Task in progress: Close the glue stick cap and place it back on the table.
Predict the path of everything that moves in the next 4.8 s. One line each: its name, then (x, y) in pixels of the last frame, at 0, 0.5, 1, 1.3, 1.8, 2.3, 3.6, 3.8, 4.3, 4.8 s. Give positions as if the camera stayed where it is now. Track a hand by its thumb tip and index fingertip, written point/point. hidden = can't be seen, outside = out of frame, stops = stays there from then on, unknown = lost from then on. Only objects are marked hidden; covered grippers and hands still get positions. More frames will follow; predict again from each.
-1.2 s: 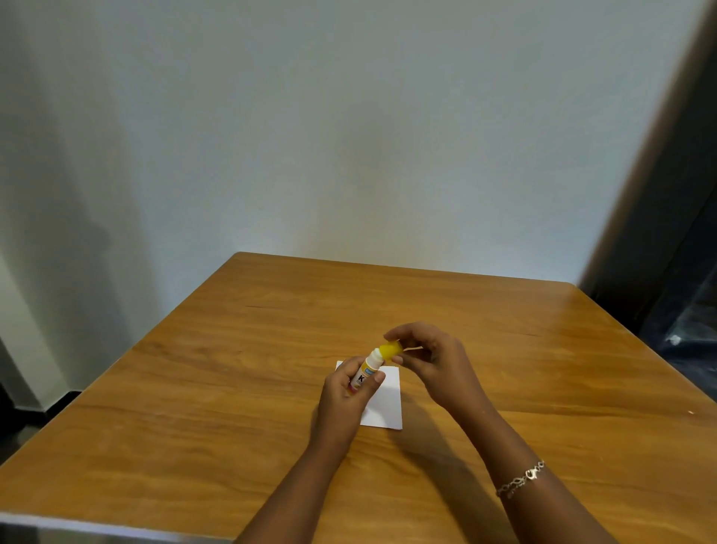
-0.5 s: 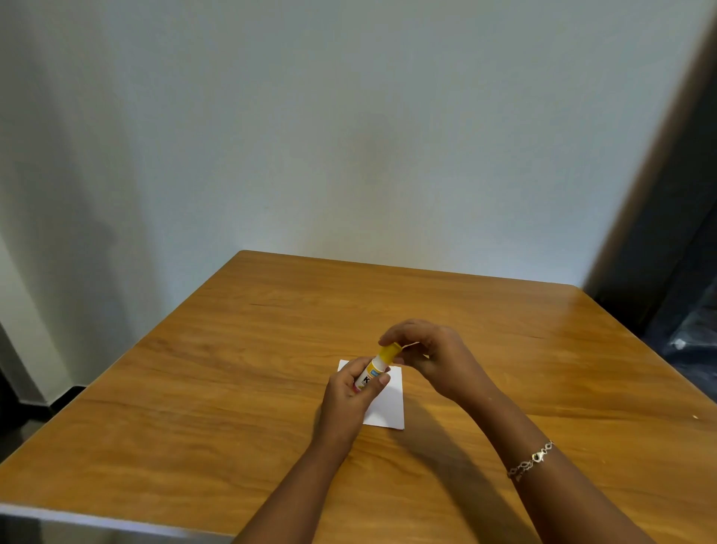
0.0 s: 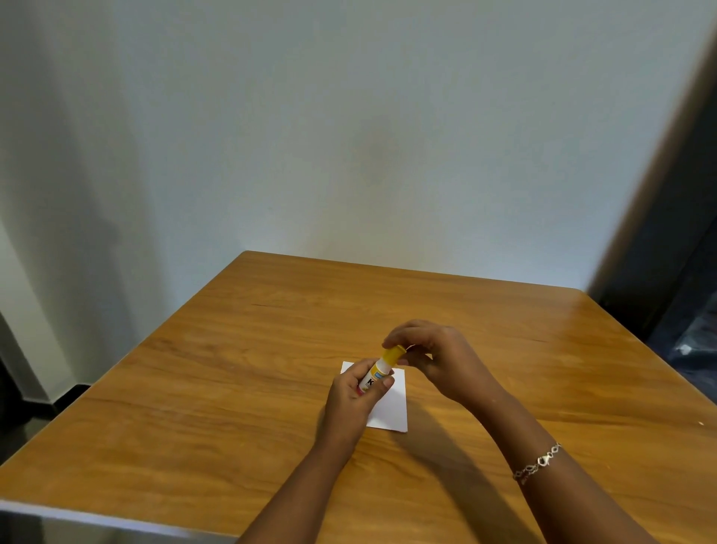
glue stick tube: (373, 376) (373, 375) (374, 377) (375, 375) (375, 377) (372, 377) (390, 394) (387, 391) (385, 385) (456, 389)
yellow glue stick cap: (393, 354) (394, 354) (393, 356) (393, 358) (391, 361) (383, 359) hidden hidden (403, 368) (465, 366)
white paper sheet: (383, 404) (383, 404) (383, 404) (383, 404) (383, 404) (383, 404) (360, 390) (358, 385) (358, 385) (372, 396)
left hand: (391, 374)/(390, 361) (392, 374)/(395, 366) (393, 373)/(394, 365) (393, 372)/(394, 365) (394, 374)/(398, 366) (392, 374)/(398, 363) (412, 394)/(411, 392) (405, 391)/(404, 379) (409, 385)/(404, 378) (409, 439)/(380, 374)
right hand: (403, 353)/(383, 345) (402, 354)/(383, 345) (400, 354)/(381, 347) (402, 353)/(380, 348) (396, 356)/(377, 351) (385, 353)/(375, 339) (399, 377)/(378, 360) (391, 373)/(377, 357) (390, 379)/(393, 377) (448, 373)/(458, 373)

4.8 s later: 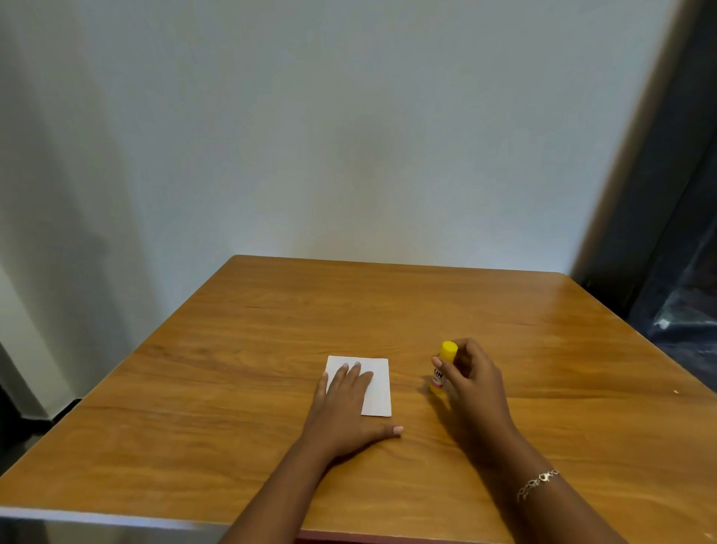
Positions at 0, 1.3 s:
left hand: (399, 424)/(369, 365) (342, 366)/(333, 350)
right hand: (433, 360)/(442, 359) (458, 360)/(468, 345)

